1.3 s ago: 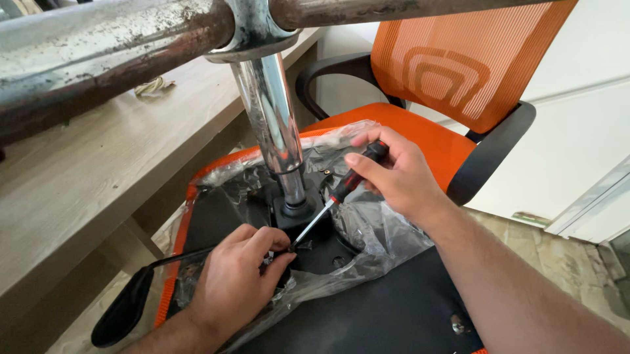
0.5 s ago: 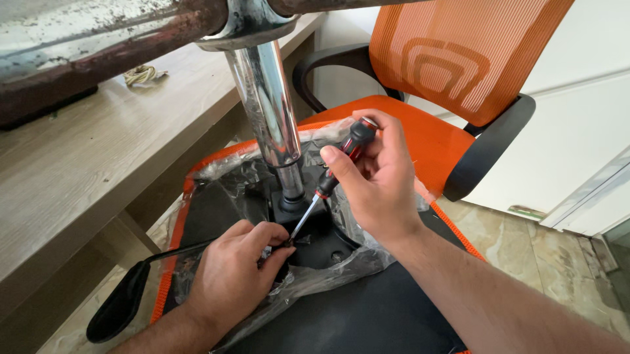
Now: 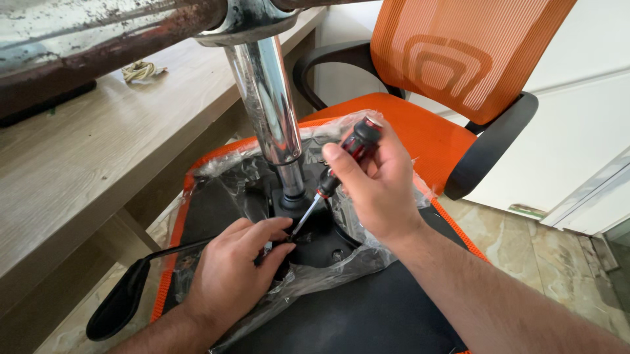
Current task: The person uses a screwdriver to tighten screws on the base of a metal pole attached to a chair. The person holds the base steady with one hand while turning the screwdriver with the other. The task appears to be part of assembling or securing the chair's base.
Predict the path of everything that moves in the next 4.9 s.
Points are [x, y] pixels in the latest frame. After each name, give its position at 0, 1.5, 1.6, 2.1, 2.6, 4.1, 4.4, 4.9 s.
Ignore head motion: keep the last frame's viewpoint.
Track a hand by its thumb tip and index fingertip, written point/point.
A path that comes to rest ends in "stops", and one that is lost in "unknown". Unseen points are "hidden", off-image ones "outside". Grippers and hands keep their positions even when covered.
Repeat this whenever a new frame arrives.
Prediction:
red and black screwdriver: [334, 175] [333, 166] [331, 167] [329, 169] [333, 164] [314, 167] [294, 177] [300, 172]
small dark screw: [289, 239] [267, 218] [268, 218] [268, 216] [276, 221] [274, 222] hidden hidden
left hand: [290, 251]/[287, 221] [265, 228]/[259, 214] [265, 226]/[260, 214] [267, 222]/[262, 210] [275, 232]/[268, 220] [276, 230]/[266, 215] stops
right hand: [330, 149]/[344, 144] [339, 150]/[346, 132] [335, 154]/[344, 134] [333, 158]/[342, 135] [340, 151]/[352, 111] [296, 183]/[321, 109] [272, 202]/[271, 160] [277, 191]/[278, 171]

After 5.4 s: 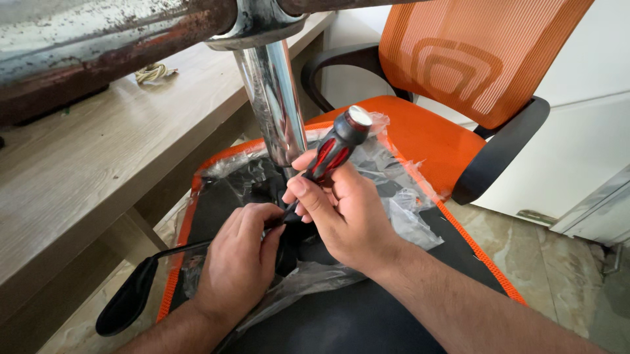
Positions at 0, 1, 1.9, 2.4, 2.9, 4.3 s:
right hand: [296, 186]/[295, 170] [300, 187]/[301, 169] [300, 184]/[305, 174] [300, 195]/[301, 169] [298, 195]/[299, 164] [291, 199]/[293, 172]

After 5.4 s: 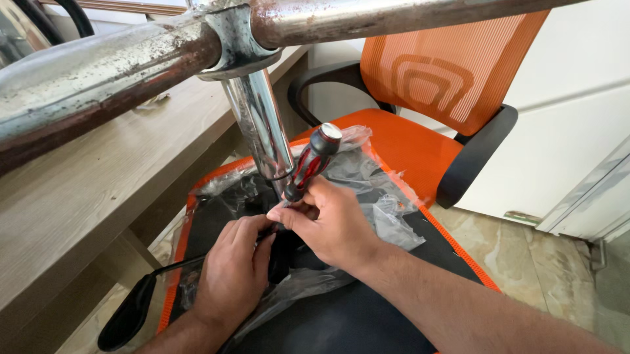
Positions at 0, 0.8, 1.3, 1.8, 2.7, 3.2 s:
right hand: [274, 214]/[286, 202] [273, 215]/[275, 216] [269, 215]/[274, 217] [268, 213]/[276, 216] [273, 208]/[273, 219] [273, 211]/[272, 210]

